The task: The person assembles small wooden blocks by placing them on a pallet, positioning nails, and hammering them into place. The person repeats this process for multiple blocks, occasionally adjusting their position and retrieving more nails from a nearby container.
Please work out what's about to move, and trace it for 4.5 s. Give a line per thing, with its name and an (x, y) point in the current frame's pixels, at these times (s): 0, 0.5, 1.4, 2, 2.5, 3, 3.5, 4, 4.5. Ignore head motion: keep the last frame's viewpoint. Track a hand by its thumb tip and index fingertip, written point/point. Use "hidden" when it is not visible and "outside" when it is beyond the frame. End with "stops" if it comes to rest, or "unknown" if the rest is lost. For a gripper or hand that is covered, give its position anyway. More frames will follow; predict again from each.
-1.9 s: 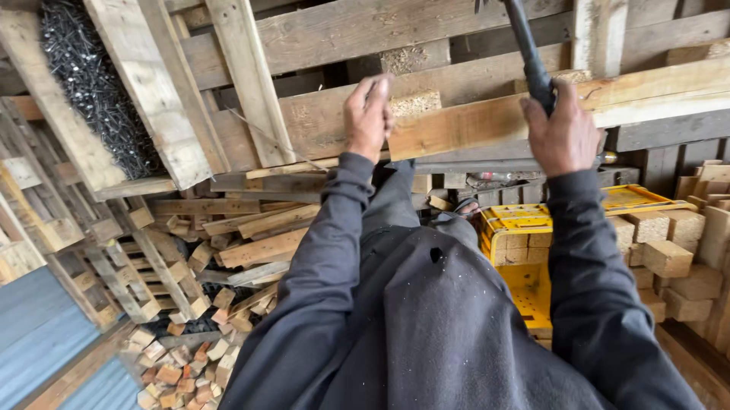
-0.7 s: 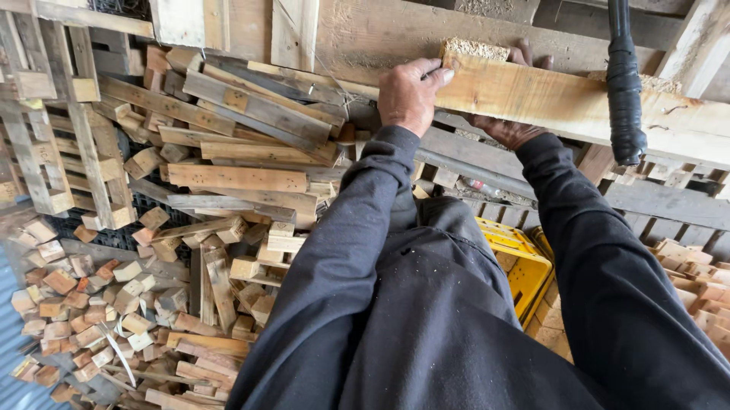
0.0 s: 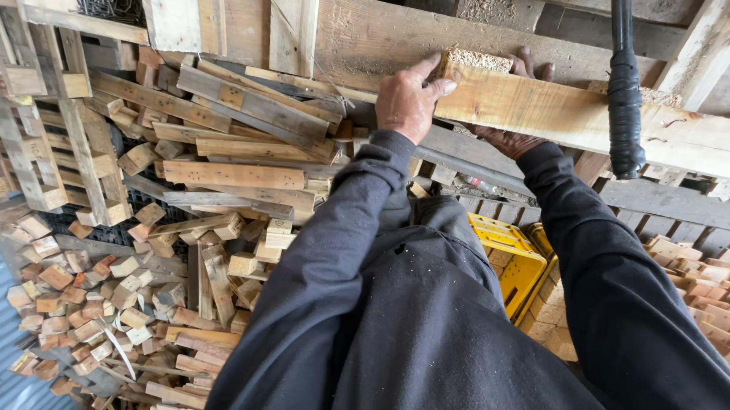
black claw hammer: (624, 74) (624, 74) (624, 74) (624, 74) (655, 67) (524, 168) (531, 166) outside outside
long pale wooden plank: (593, 121) (592, 126) (586, 119) (636, 125) stops
small bunch of nails: hidden hidden hidden (418, 136) (446, 86) (455, 73) (462, 70) (426, 25) (435, 24)
left hand: (455, 82)/(439, 56) (440, 135)/(452, 52) (431, 106)/(414, 58) (411, 105)/(420, 101) (464, 84)/(465, 88) (489, 86)/(487, 81) (493, 88)/(490, 87) (435, 21)/(435, 1) (428, 12)/(435, 12)
right hand: (464, 122)/(491, 69) (461, 131)/(497, 67) (472, 132)/(489, 85) (625, 115)/(677, 96) (609, 139)/(608, 143) (503, 215)/(504, 219) (519, 217)/(513, 222) (635, 319)/(629, 276) (723, 282)/(657, 230)

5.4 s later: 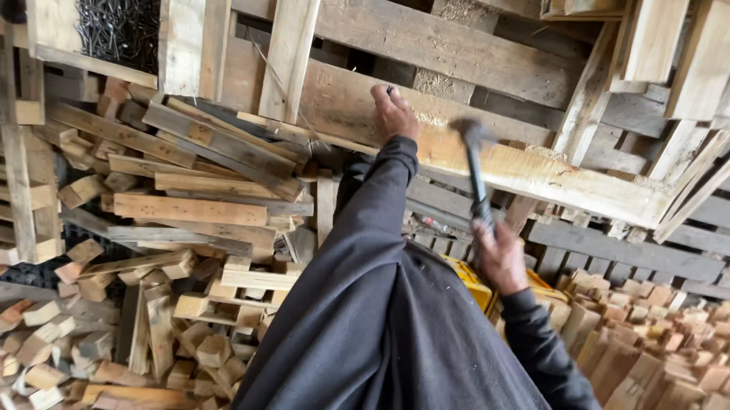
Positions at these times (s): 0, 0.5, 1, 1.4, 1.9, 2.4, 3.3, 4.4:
black claw hammer: (477, 177) (472, 183) (469, 191) (458, 203) (459, 204) (534, 248) (664, 234) (420, 127)
small bunch of nails: (390, 90) (391, 91) (388, 151) (396, 137) (391, 136) hidden hidden hidden
left hand: (393, 83)/(389, 84) (397, 79)/(390, 81) (388, 125)/(390, 133) (419, 135)/(416, 133) (418, 147)/(418, 139) (382, 94)/(387, 98) (384, 93)/(381, 95) (310, 70)/(324, 74)
right hand: (479, 220)/(479, 229) (469, 221)/(469, 231) (458, 227)/(460, 233) (448, 238)/(451, 242) (449, 246)/(454, 246) (478, 253)/(483, 240) (622, 275)/(612, 239) (425, 163)/(432, 176)

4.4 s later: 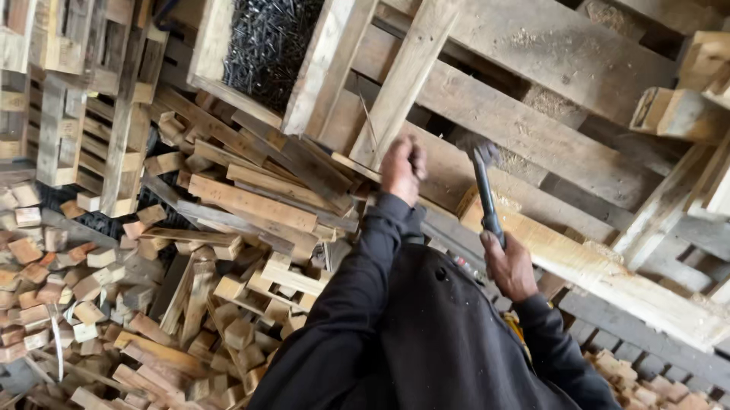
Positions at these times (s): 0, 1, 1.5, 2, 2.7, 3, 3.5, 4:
black claw hammer: (486, 196) (405, 94) (405, 94) (405, 94) hidden hidden hidden hidden
long pale wooden plank: (587, 271) (592, 298) (569, 295) (518, 349) (413, 408) outside outside outside
chipboard block: (497, 203) (470, 213) (442, 206) hidden hidden hidden hidden hidden
left hand: (401, 132)/(412, 137) (557, 254)/(548, 243) (540, 281)/(515, 257) (517, 343)/(500, 324) (437, 386)/(442, 381) (387, 376)/(392, 361) (393, 370)/(398, 361) (390, 387)/(395, 376)
right hand: (485, 235)/(489, 246) (546, 268)/(547, 262) (489, 286)/(481, 280) (472, 316)/(458, 300) (418, 394)/(424, 383) (352, 403)/(357, 389) outside (375, 404)/(379, 398)

